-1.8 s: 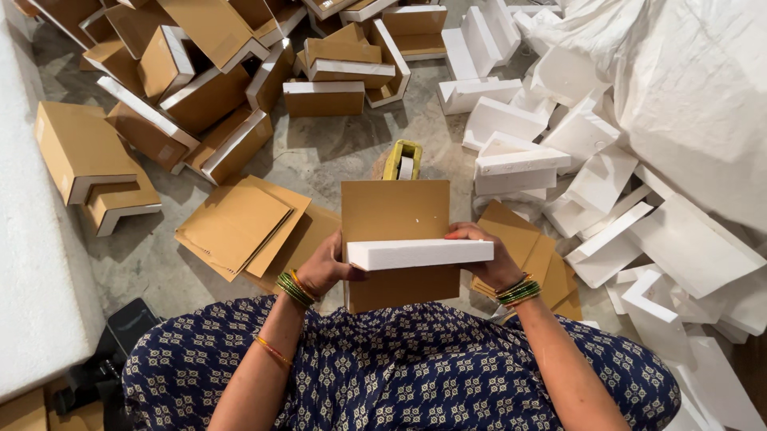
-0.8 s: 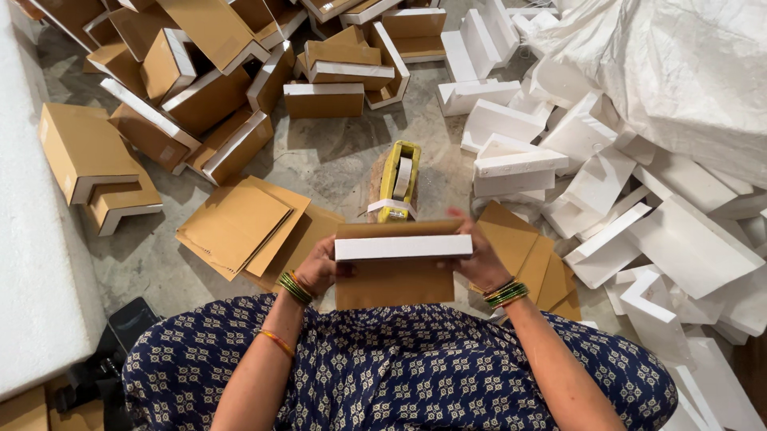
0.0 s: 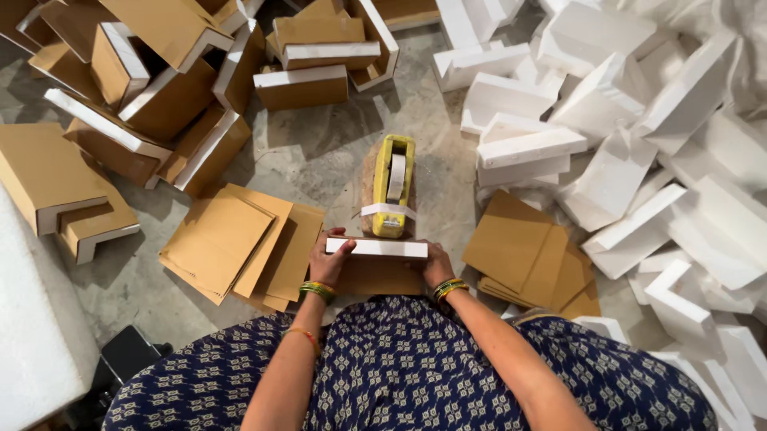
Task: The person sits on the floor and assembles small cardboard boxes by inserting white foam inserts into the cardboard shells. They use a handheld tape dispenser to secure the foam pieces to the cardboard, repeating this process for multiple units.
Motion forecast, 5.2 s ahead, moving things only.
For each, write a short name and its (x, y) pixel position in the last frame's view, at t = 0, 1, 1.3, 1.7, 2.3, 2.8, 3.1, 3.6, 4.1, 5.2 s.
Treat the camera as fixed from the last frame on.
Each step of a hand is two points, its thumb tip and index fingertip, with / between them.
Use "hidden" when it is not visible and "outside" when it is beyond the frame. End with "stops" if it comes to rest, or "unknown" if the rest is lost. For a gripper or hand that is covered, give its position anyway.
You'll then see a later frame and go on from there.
white L-shaped foam piece with brown cardboard covers: (378, 261) (377, 255) (375, 261) (374, 261) (369, 263) (369, 263) (368, 264) stops
left hand: (354, 243)/(341, 232) (349, 227)/(341, 231) (346, 236)/(339, 240) (351, 237)/(334, 230) (392, 262)/(379, 242) (393, 260)/(382, 236) (393, 263)/(383, 238) (384, 266)/(378, 243) (383, 265)/(375, 243) (390, 271)/(377, 244)
right hand: (408, 263)/(410, 246) (401, 255)/(412, 240) (410, 242)/(414, 235) (405, 238)/(410, 237) (415, 246)/(411, 237) (416, 232)/(410, 233) (412, 198)/(408, 205) (403, 219)/(402, 214) (397, 266)/(409, 258) (401, 250)/(404, 240)

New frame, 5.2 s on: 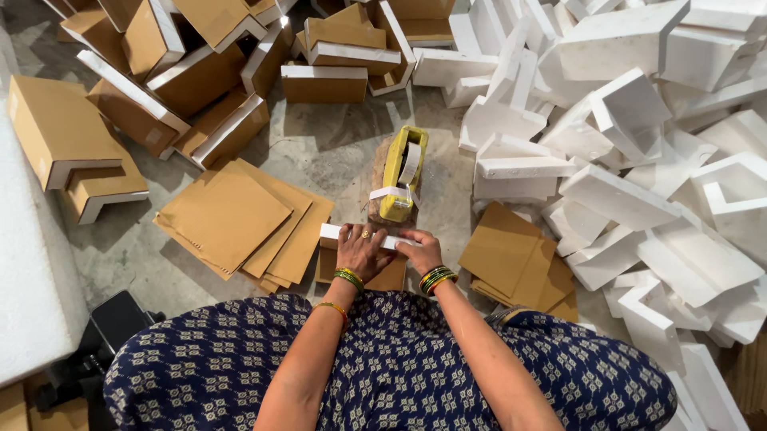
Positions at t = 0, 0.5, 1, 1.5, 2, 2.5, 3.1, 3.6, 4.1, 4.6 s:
white L-shaped foam piece with brown cardboard covers: (364, 253) (364, 250) (365, 255) (365, 253) (365, 254) (365, 253) (368, 250) (400, 256) (409, 264) (410, 259)
left hand: (390, 258)/(382, 231) (387, 251)/(382, 231) (386, 256)/(383, 232) (385, 258)/(381, 229) (394, 253)/(382, 229) (391, 258)/(381, 234) (379, 247)/(380, 228) (378, 250)/(374, 221) (375, 250)/(382, 226) (381, 252)/(384, 228)
right hand: (401, 242)/(404, 234) (400, 251)/(404, 240) (399, 254)/(407, 242) (396, 262)/(412, 256) (416, 251)/(426, 241) (400, 236)/(400, 239) (389, 255)/(399, 234) (420, 259)/(428, 246) (418, 193)/(420, 197) (390, 269)/(392, 261)

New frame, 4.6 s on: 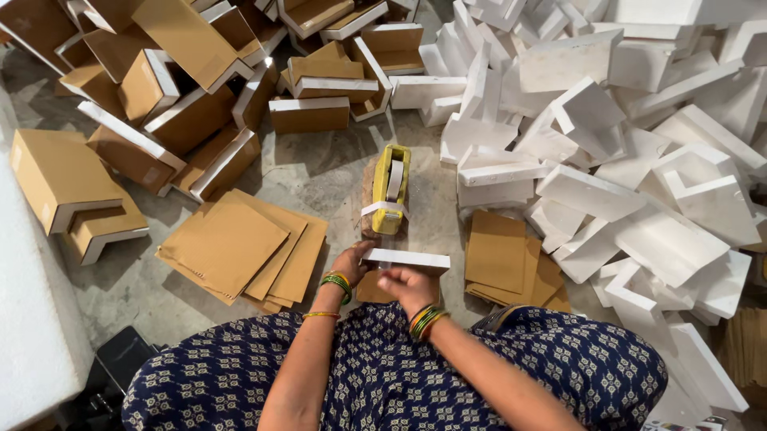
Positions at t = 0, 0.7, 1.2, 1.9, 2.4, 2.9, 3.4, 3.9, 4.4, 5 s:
white L-shaped foam piece with brown cardboard covers: (401, 272) (402, 278) (400, 276) (399, 281) (375, 263) (369, 253) (360, 268) (371, 269) (363, 266) (368, 273)
left hand: (373, 267)/(375, 244) (372, 272)/(368, 245) (369, 269)/(368, 247) (378, 273)/(376, 245) (361, 273)/(353, 245) (362, 248)/(360, 228) (386, 267)/(384, 244) (395, 261)/(390, 242) (393, 258)/(383, 243) (398, 267)/(389, 247)
right hand: (383, 282)/(385, 274) (379, 281)/(387, 279) (381, 242)/(387, 242) (389, 246)/(395, 247) (379, 261)/(393, 253) (407, 246)/(428, 231) (386, 269)/(386, 251) (390, 270)/(405, 253) (403, 262)/(401, 241) (407, 208)/(401, 217)

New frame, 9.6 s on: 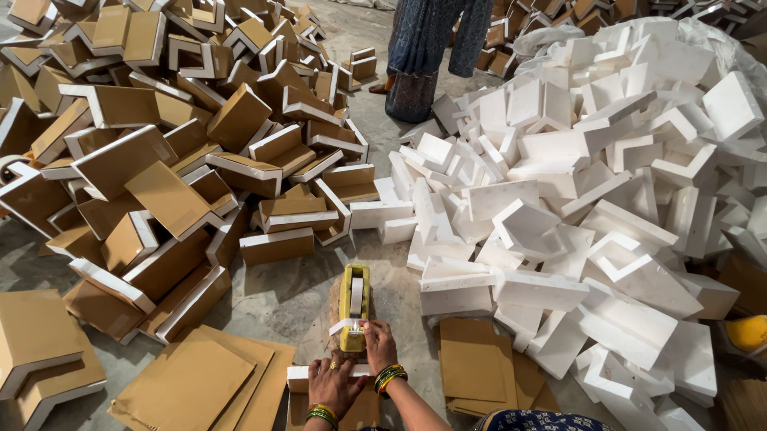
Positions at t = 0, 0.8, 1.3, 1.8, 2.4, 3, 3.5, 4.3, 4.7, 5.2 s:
left hand: (364, 377)/(353, 357) (366, 386)/(354, 366) (360, 380)/(349, 361) (353, 386)/(346, 365) (352, 394)/(347, 369) (357, 393)/(346, 370) (357, 393)/(345, 366) (355, 395)/(345, 369) (349, 410)/(343, 368) (354, 410)/(345, 365)
right hand: (367, 324)/(361, 324) (357, 327)/(357, 327) (361, 402)/(362, 393) (361, 402)/(368, 398) (353, 410)/(359, 407) (369, 368)/(374, 362) (357, 365)/(358, 362) (373, 352)/(373, 351) (363, 378)/(365, 380) (358, 376)/(358, 378)

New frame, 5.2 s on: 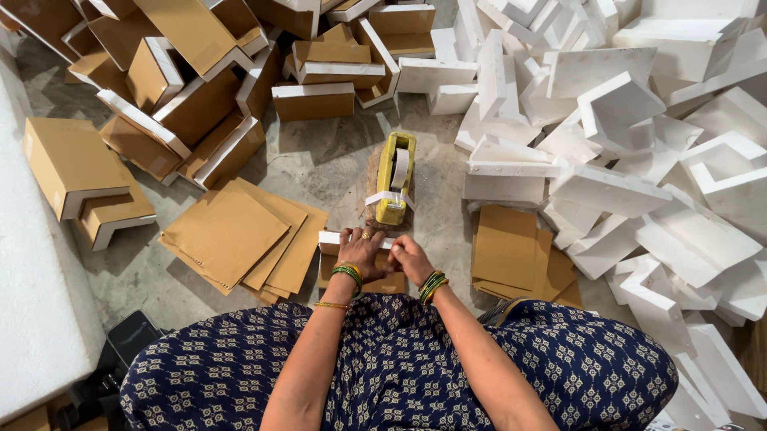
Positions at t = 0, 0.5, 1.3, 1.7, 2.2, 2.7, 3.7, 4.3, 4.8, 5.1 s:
white L-shaped foam piece with brown cardboard covers: (363, 259) (362, 257) (362, 258) (363, 261) (362, 264) (362, 265) (372, 260) (402, 265) stops
left hand: (387, 275)/(383, 234) (388, 265)/(384, 233) (389, 263)/(381, 235) (385, 261)/(381, 239) (389, 262)/(381, 240) (389, 265)/(380, 240) (354, 258)/(352, 232) (369, 254)/(375, 231) stops
right hand: (394, 246)/(393, 248) (395, 246)/(393, 247) (395, 249)/(393, 252) (385, 250)/(386, 249) (397, 234)/(401, 233) (402, 247)/(400, 250) (396, 266)/(402, 251) (404, 200)/(407, 207) (379, 268)/(379, 260) (377, 265)/(380, 265)

